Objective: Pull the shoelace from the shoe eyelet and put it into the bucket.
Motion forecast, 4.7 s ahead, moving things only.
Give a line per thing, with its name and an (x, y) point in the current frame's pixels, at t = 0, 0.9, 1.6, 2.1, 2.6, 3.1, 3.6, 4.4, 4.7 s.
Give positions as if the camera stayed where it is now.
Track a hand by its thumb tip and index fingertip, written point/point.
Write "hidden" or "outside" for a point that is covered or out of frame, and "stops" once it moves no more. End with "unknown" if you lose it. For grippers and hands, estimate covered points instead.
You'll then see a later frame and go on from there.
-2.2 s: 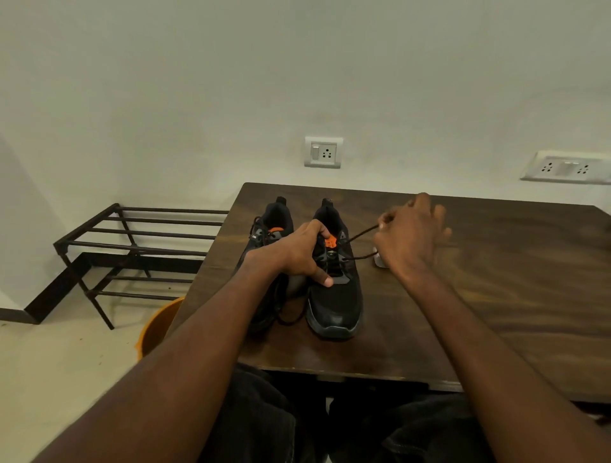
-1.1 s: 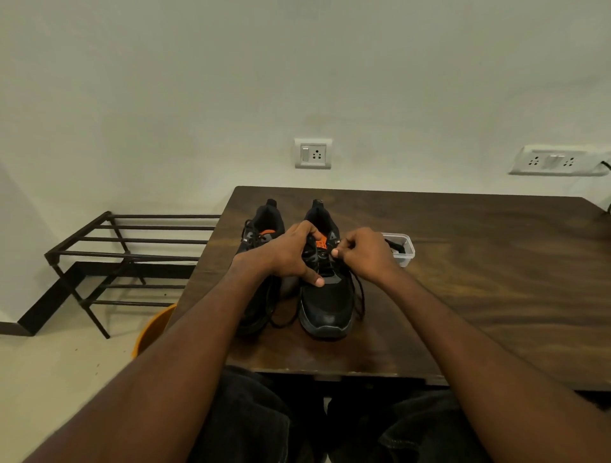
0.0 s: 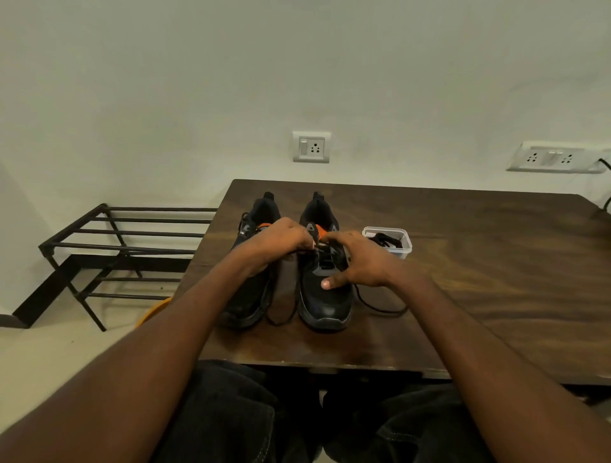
black shoelace: (325, 255) (322, 249) (312, 229) (308, 239) (310, 249) (312, 255) (333, 249) (350, 241) (318, 253)
left hand: (310, 247)/(308, 253) (320, 230)/(325, 235) (305, 197)/(313, 203) (311, 209)/(316, 214) (310, 222)/(307, 232) (295, 240)/(301, 233) (314, 269)/(312, 228) (316, 269)/(316, 223) (317, 271)/(317, 222)
right hand: (323, 286)/(325, 234) (320, 288)/(326, 230) (321, 287)/(327, 232) (320, 287)/(327, 231) (321, 285)/(324, 234) (318, 255)/(318, 251) (340, 246)/(342, 253) (364, 232)/(363, 230) (321, 255)/(316, 244)

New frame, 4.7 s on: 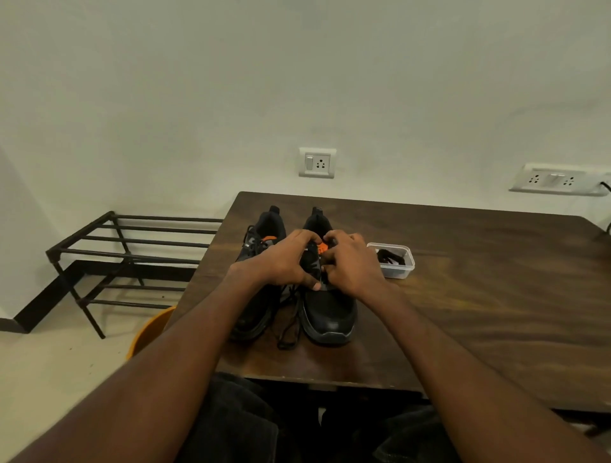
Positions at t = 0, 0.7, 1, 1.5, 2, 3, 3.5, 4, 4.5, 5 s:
black shoelace: (322, 268) (332, 262) (348, 258) (352, 242) (335, 266) (328, 271) (323, 272) (324, 273) (330, 262) (329, 252)
left hand: (320, 286)/(322, 238) (319, 285)/(321, 239) (318, 285)/(322, 240) (318, 283)/(320, 238) (319, 285)/(323, 240) (322, 266)/(320, 273) (324, 268)/(323, 271) (326, 268)/(322, 268) (331, 252)/(332, 250) (321, 239)/(324, 241)
right hand: (324, 270)/(320, 259) (337, 244)/(335, 240) (362, 237)/(359, 216) (375, 223)/(369, 220) (327, 262)/(327, 262) (332, 305)/(329, 254) (325, 307)/(326, 251) (326, 307)/(326, 251) (334, 308)/(334, 252) (327, 308)/(332, 254)

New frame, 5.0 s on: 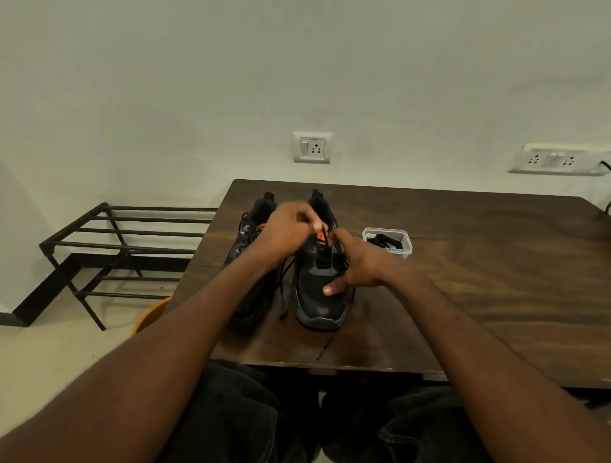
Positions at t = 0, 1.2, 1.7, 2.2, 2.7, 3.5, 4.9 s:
black shoelace: (325, 237) (323, 255) (326, 255) (305, 239) (304, 256) (329, 259) (340, 245)
left hand: (316, 224)/(320, 225) (321, 252)/(319, 254) (328, 252)/(324, 252) (308, 202)/(309, 213) (307, 237)/(310, 243) (319, 279)/(318, 231) (332, 282)/(321, 231)
right hand: (324, 294)/(328, 240) (327, 292)/(329, 242) (329, 290)/(330, 241) (330, 292)/(330, 244) (331, 291)/(331, 243) (329, 253)/(328, 255) (341, 233)/(340, 234)

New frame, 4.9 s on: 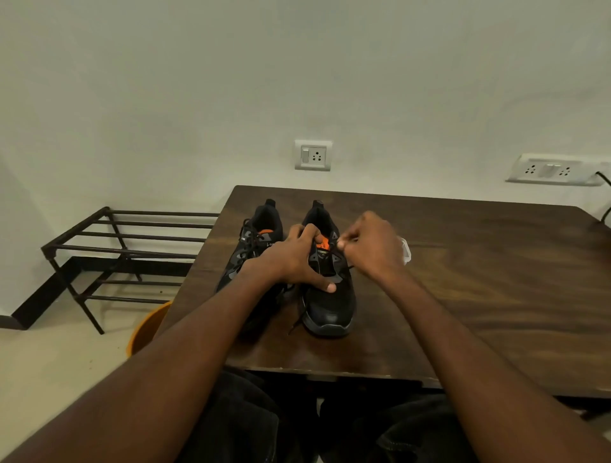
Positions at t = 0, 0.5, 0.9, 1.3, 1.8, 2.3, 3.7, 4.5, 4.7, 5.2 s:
black shoelace: (340, 252) (326, 268) (367, 229) (329, 263) (369, 275) (369, 304) (350, 300) (356, 293) (391, 223) (373, 292)
left hand: (332, 289)/(321, 238) (332, 290)/(322, 241) (331, 289)/(318, 238) (331, 290)/(320, 243) (325, 282)/(322, 245) (333, 295)/(317, 222) (332, 295)/(308, 229) (323, 299)/(304, 227) stops
right hand: (341, 241)/(340, 242) (323, 266)/(324, 258) (389, 222)/(387, 211) (325, 262)/(325, 257) (378, 243)/(370, 243) (337, 282)/(347, 276) (336, 281)/(347, 287) (332, 274)/(335, 273) (399, 205)/(402, 204) (332, 272)/(335, 274)

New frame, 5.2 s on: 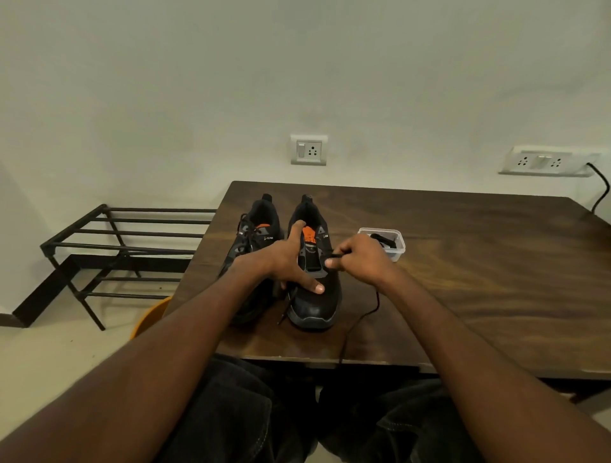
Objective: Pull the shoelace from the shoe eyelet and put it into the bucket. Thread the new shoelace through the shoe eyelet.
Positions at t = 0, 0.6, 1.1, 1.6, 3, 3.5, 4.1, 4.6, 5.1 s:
black shoe with orange tongue: (314, 273) (313, 273) (314, 272) (309, 261) stops
black shoelace: (368, 282) (338, 260) (382, 248) (391, 187) (342, 187) (276, 203) (147, 244) (145, 284) (158, 348)
left hand: (319, 290)/(300, 221) (320, 289)/(301, 220) (321, 288)/(303, 221) (345, 242)/(345, 252) (301, 213)/(320, 221) (274, 213)/(285, 205) (139, 246)/(152, 248) (139, 282)/(140, 281) (152, 269)/(158, 265)
right hand: (328, 263)/(331, 265) (322, 272)/(330, 265) (381, 245)/(375, 235) (386, 177)/(377, 178) (336, 195)/(335, 185) (297, 206)/(285, 216) (152, 256)/(159, 250) (155, 291)/(154, 275) (153, 255)/(145, 257)

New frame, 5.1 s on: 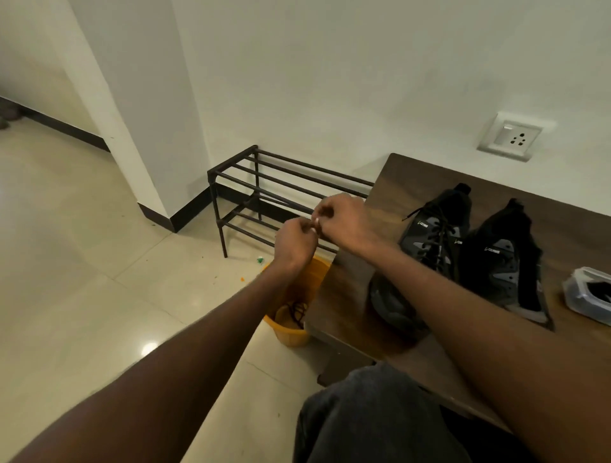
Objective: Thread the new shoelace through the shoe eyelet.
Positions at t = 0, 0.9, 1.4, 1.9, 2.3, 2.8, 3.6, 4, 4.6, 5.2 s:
black shoe with orange tongue: (506, 272) (559, 325) (610, 355) stops
black shoe with orange tongue: (423, 263) (445, 291) (442, 289) (446, 292) (450, 292) (460, 295) (459, 296) (458, 295) (467, 298) (471, 300)
black shoelace: (435, 239) (467, 266) (457, 257) (484, 252) (460, 258) (464, 258) (463, 263) (462, 251) (475, 248) (444, 240)
left hand: (311, 232)/(316, 228) (485, 270)/(465, 218) (447, 235)/(446, 220) (454, 241)/(462, 227) (459, 238)/(473, 226) (479, 210)/(488, 208) (471, 243)/(475, 237) (458, 226)/(463, 226) (510, 214)/(492, 209) (456, 166)/(464, 191)
right hand: (321, 219)/(313, 219) (518, 301)/(551, 258) (470, 257)/(486, 265) (542, 238)/(534, 242) outside (495, 253)/(492, 230) (482, 248)/(483, 245) (481, 250)/(479, 245) (486, 245)/(479, 237) (532, 212)/(533, 191)

